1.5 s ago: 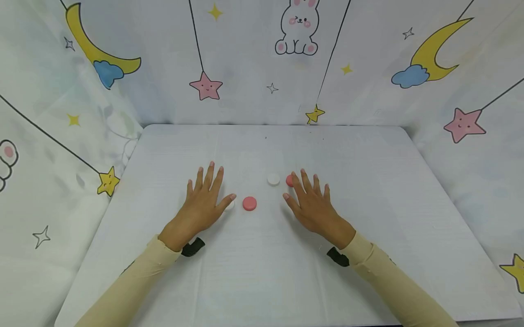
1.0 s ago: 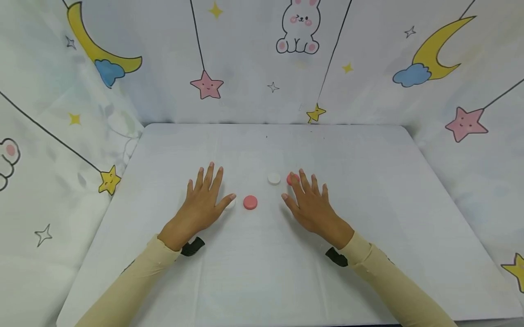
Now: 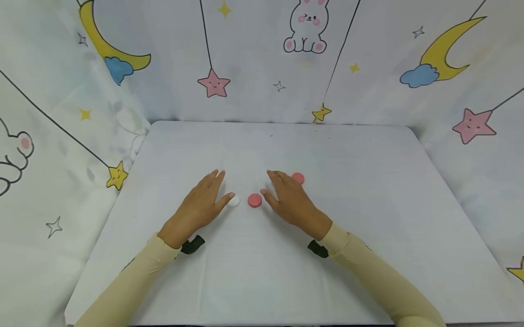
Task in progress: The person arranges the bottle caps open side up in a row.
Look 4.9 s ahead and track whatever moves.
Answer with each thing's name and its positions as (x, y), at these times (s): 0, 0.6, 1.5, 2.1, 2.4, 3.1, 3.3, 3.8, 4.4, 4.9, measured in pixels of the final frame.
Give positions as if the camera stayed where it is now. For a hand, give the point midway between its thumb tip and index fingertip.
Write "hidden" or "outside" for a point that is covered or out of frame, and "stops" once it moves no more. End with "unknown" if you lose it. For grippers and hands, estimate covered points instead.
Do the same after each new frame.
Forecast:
left hand: (228, 185) (228, 196) stops
right hand: (267, 183) (251, 192) (237, 200) (236, 202) (236, 203) (235, 199) (235, 199) (232, 199) (230, 192) (233, 197)

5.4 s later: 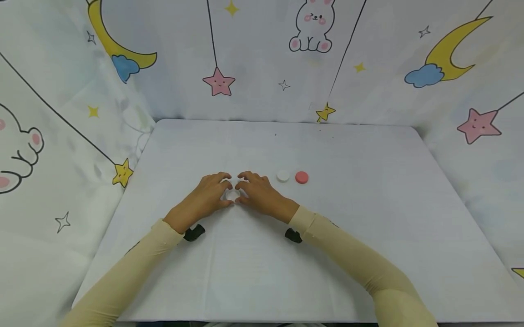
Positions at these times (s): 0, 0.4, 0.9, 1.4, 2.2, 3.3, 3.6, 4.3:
pink bottle cap: hidden hidden (259, 200) (259, 200) (259, 200) (259, 198) (259, 198) (261, 189)
left hand: (233, 198) (232, 198) (237, 196) (249, 197) (258, 199) (259, 200) (258, 200) (256, 196)
right hand: (237, 196) (236, 197) (244, 188) (258, 191) (264, 199) (262, 200) (262, 201) (265, 193)

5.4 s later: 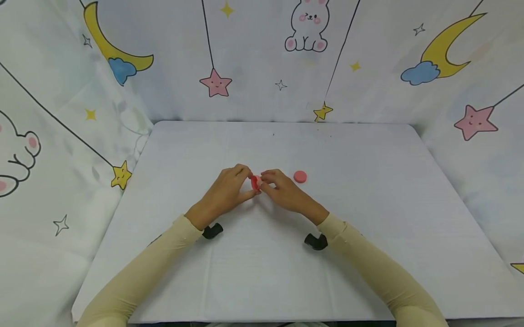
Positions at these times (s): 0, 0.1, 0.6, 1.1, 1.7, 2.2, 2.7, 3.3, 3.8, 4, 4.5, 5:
pink bottle cap: (256, 183) (256, 184) (255, 192) (256, 194) stops
left hand: (255, 187) (255, 188) (255, 193) (254, 197) (254, 199) (253, 200) (262, 189) (279, 173) (280, 177) stops
right hand: (259, 182) (259, 182) (259, 191) (259, 196) (258, 197) (259, 197) (272, 183) (287, 173) (286, 176) stops

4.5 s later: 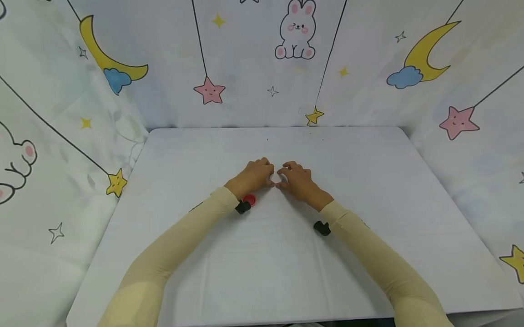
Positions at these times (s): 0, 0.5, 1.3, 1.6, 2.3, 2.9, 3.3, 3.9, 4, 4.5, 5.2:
white bottle cap: (275, 178) (276, 177) (274, 175) (273, 177) (275, 193) (274, 198) stops
left hand: (274, 180) (272, 181) (275, 180) (274, 182) (275, 196) (274, 201) (274, 202) (280, 190) (282, 186) (288, 177) (293, 179)
right hand: (279, 180) (279, 180) (277, 179) (277, 177) (279, 196) (278, 200) (279, 200) (287, 190) (290, 188) (296, 179) (299, 180)

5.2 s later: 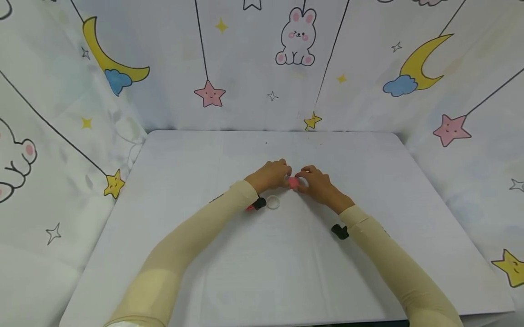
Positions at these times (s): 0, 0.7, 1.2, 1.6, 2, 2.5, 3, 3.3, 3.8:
pink bottle cap: (293, 183) (293, 182) (292, 182) (293, 176) (293, 175) (292, 178) (293, 186) (295, 191) (296, 197)
left hand: (291, 182) (291, 184) (289, 183) (292, 180) (294, 181) (294, 184) (294, 188) (296, 193) (297, 200)
right hand: (297, 183) (297, 184) (297, 183) (298, 181) (297, 180) (295, 179) (297, 187) (301, 193) (302, 200)

